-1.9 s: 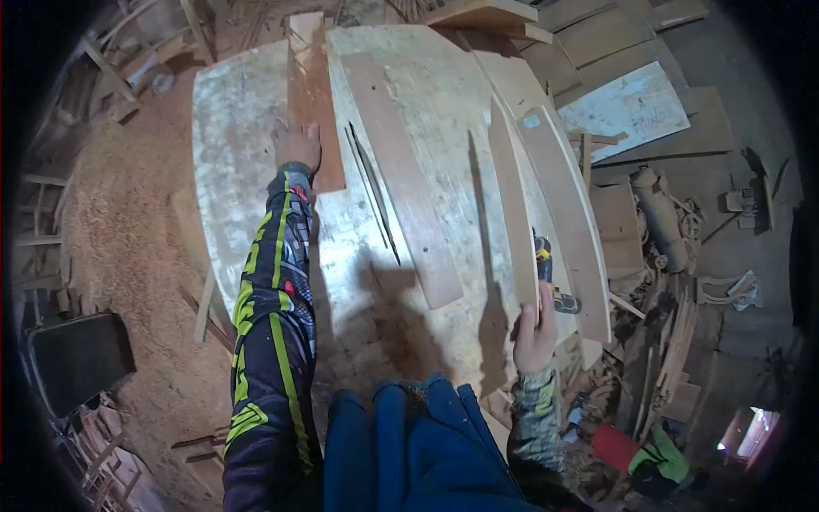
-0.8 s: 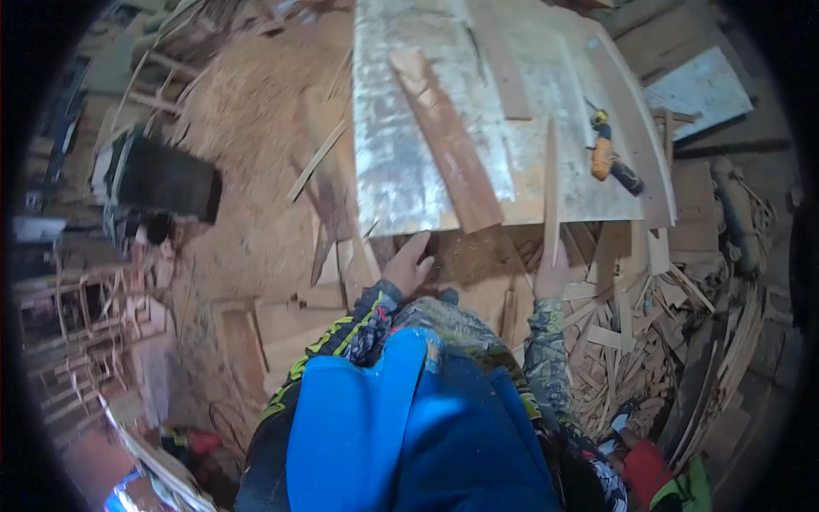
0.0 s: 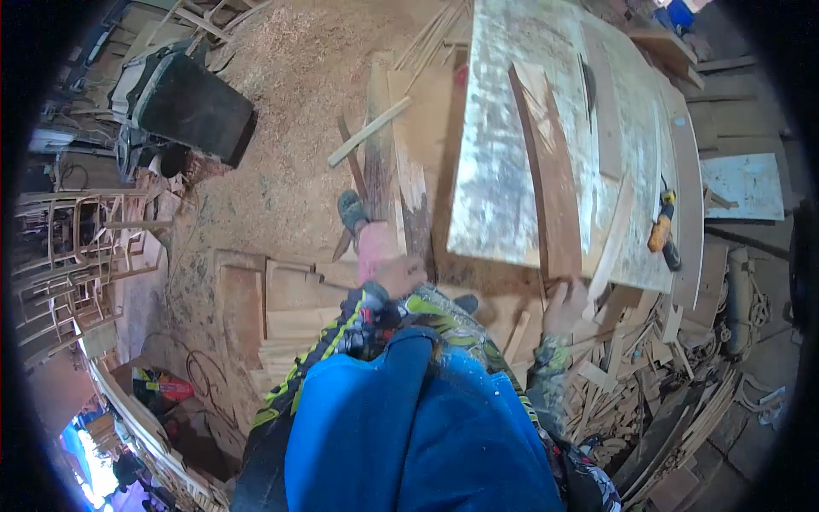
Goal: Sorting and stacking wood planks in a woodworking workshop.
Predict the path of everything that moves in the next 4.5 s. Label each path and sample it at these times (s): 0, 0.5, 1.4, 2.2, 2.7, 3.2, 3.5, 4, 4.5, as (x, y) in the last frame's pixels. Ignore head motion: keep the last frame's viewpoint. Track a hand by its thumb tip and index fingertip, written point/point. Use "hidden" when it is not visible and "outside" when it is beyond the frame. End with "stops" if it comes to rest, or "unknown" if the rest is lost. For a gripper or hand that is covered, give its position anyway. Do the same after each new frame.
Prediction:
left hand: (424, 278)/(420, 271) (280, 224)/(282, 222) (289, 118)/(292, 114) outside outside outside outside outside outside
right hand: (563, 286)/(573, 277) (380, 146)/(384, 134) outside/(397, 20) outside (473, 4)/(497, 4) (500, 10)/(517, 11) outside outside outside

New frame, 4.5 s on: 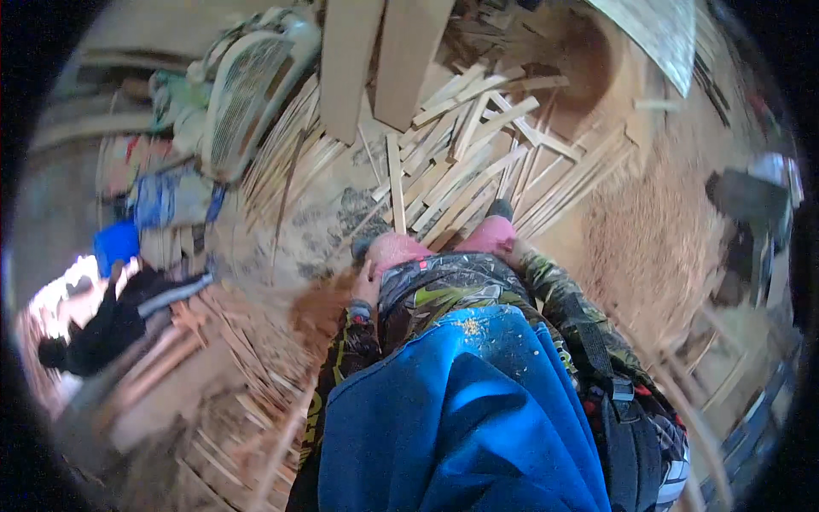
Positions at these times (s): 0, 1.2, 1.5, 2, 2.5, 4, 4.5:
whitish curved slat: hidden (460, 196) (460, 196) (458, 211) (487, 220) (530, 245) (530, 245)
pair of pale wooden slats: hidden (463, 217) (463, 217) (483, 233) (508, 247) (515, 232) (514, 234)
long pale wooden slat: (395, 183) (395, 183) (395, 183) (395, 183) (395, 183) (395, 183) (403, 199)
left hand: (378, 269)/(373, 259) (425, 220)/(425, 199) (440, 213)/(441, 186) (434, 217)/(434, 192) (468, 243)/(471, 217) (441, 217)/(438, 196) (412, 218)/(393, 195)
right hand: (498, 248)/(508, 239) (452, 237)/(474, 233) (437, 224)/(466, 221) (448, 233)/(474, 233) (494, 240)/(513, 241) (479, 242)/(489, 241) (428, 229)/(435, 219)

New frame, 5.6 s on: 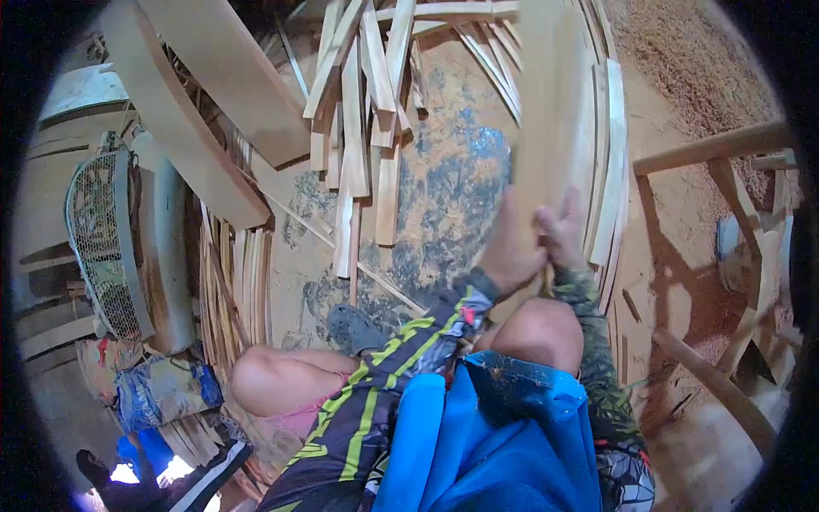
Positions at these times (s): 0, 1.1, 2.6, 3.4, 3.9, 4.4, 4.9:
long pale wooden slat: (544, 141) (590, 169) hidden hidden hidden hidden hidden
small bunch of pale curved slats: (394, 70) (407, 85) (578, 141) (548, 141) stops
bundle of pale curved slats: (335, 96) (335, 96) (335, 96) (342, 56) (335, 75) (337, 81) (340, 96)
left hand: (551, 242)/(525, 185) (411, 145)/(402, 138) (560, 258)/(559, 216) (367, 113)/(322, 83) (355, 186)/(326, 160) (351, 163)/(318, 143) (354, 181)/(329, 158)
right hand: (535, 210)/(550, 183) (581, 201)/(604, 185) (568, 149)/(598, 125) (557, 166)/(582, 143) (557, 167)/(581, 151) (557, 166)/(581, 155) (563, 171)/(588, 158)

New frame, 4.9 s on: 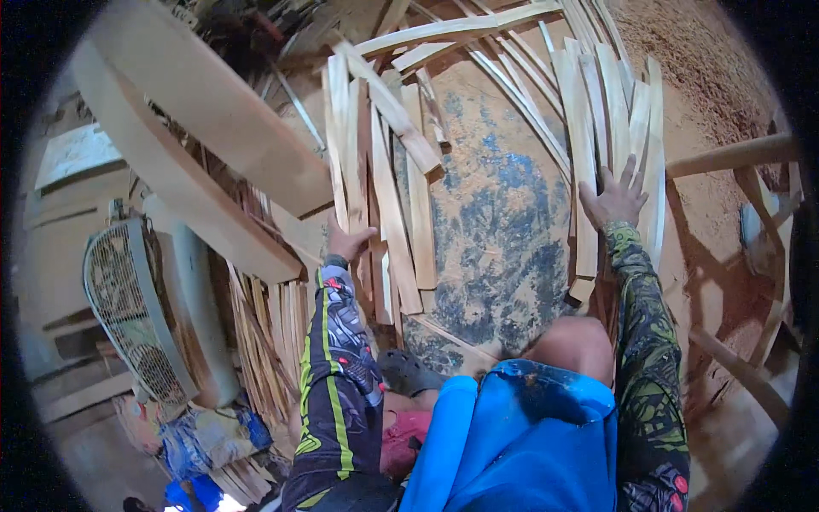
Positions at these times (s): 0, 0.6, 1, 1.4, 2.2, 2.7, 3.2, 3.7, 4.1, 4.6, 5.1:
bundle of pale curved slats: (351, 154) (348, 173) (355, 188) (355, 209) (352, 206) (354, 216) (354, 225) (346, 206) (527, 119) (610, 160) (604, 148)
left hand: (377, 230)/(345, 207) (368, 235)/(342, 221) (366, 240)/(365, 236) (363, 265)/(363, 256) (355, 269)/(356, 265) (360, 278)/(365, 275) (342, 274)/(354, 271) (346, 281)/(349, 271) (512, 235)/(505, 202) (587, 251)/(570, 207) (591, 254)/(558, 205)
right hand: (587, 188)/(609, 169) (385, 229)/(403, 199) (372, 242)/(413, 205) (371, 251)/(377, 249) (361, 273)/(388, 262) (358, 279)/(390, 266) (354, 263)/(371, 260) (360, 239)/(367, 235) (542, 149)/(550, 147) (600, 171)/(608, 164) (640, 156)/(661, 167)

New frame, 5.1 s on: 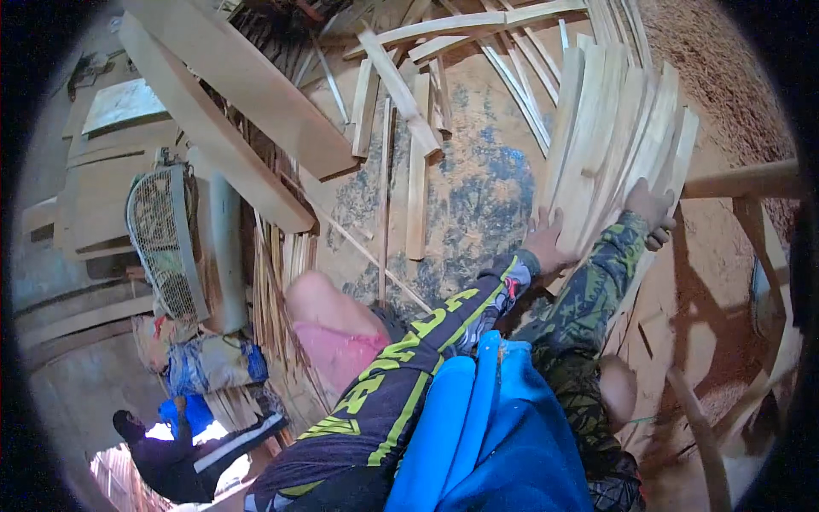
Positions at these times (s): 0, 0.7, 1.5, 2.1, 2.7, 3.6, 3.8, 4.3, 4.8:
bundle of pale curved slats: (608, 160) (606, 177) (606, 177) (606, 177) (606, 177) (606, 177) (606, 177) hidden hidden
thick pale curved slat: (401, 93) (401, 93) (403, 74) (421, 111) (439, 119) (480, 138) (492, 124) (653, 191) (669, 209)
pale slat with dark grain: (363, 109) (363, 109) (374, 87) (376, 88) (346, 92) (432, 167) (443, 169) (596, 193) (617, 195)
left hand: (577, 261)/(556, 208) (519, 204)/(519, 187) (387, 125)/(369, 102) (391, 114)/(365, 97) (358, 104)/(365, 112) (453, 201)/(464, 205) (462, 222)/(473, 215) (577, 252)/(586, 229) (606, 227)/(596, 187)
right hand: (645, 174)/(668, 191) (559, 110)/(583, 108) (426, 139)/(466, 109) (404, 202)/(432, 184) (416, 240)/(439, 211) (456, 202)/(450, 199) (470, 216)/(462, 210) (590, 275)/(606, 271) (611, 270)/(638, 270)

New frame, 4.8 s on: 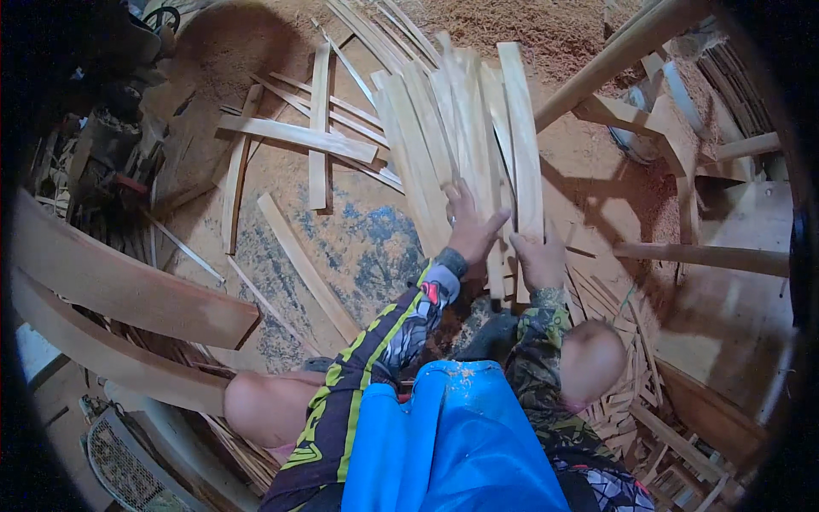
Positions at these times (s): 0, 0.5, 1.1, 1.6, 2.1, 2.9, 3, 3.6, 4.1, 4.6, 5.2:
pale slat with dark grain: (481, 179) (482, 162) hidden hidden hidden hidden hidden hidden hidden hidden hidden
tan curved wooden slat: (307, 269) (316, 272) (427, 174) (444, 171) (418, 152) (418, 152) (418, 152) (418, 152) (436, 172) (422, 172) (419, 172)
yellowish wooden slat: (238, 169) (238, 169) (238, 169) (238, 169) (255, 128) (276, 113) (311, 100) (369, 96) (472, 153) (461, 166) (457, 160)
long pale arched slat: (298, 137) (298, 137) (298, 137) (298, 137) (298, 137) (375, 109) (403, 100) (468, 123) (538, 144) (516, 162) (495, 160)
short pale wooden slat: (319, 128) (319, 128) (319, 128) (319, 128) (319, 128) (319, 128) (319, 128) (401, 122) hidden hidden hidden
left hand: (491, 208)/(460, 186) (341, 295)/(305, 290) (447, 220)/(412, 197) (478, 235)/(459, 209) (276, 164)/(253, 158) (292, 171)/(276, 170) (324, 167)/(302, 160) (386, 169)/(376, 146) (491, 225)/(457, 204) (454, 211)/(408, 197) (467, 205)/(423, 215)
right hand: (520, 235)/(537, 215) (472, 223)/(487, 207) (469, 211)/(476, 191) (504, 204)/(507, 195) (453, 195)/(462, 185) (397, 203)/(409, 194) (412, 206)/(423, 198) (485, 217)/(494, 206) (540, 220)/(555, 208) (524, 198)/(542, 199) (493, 229)/(511, 201)

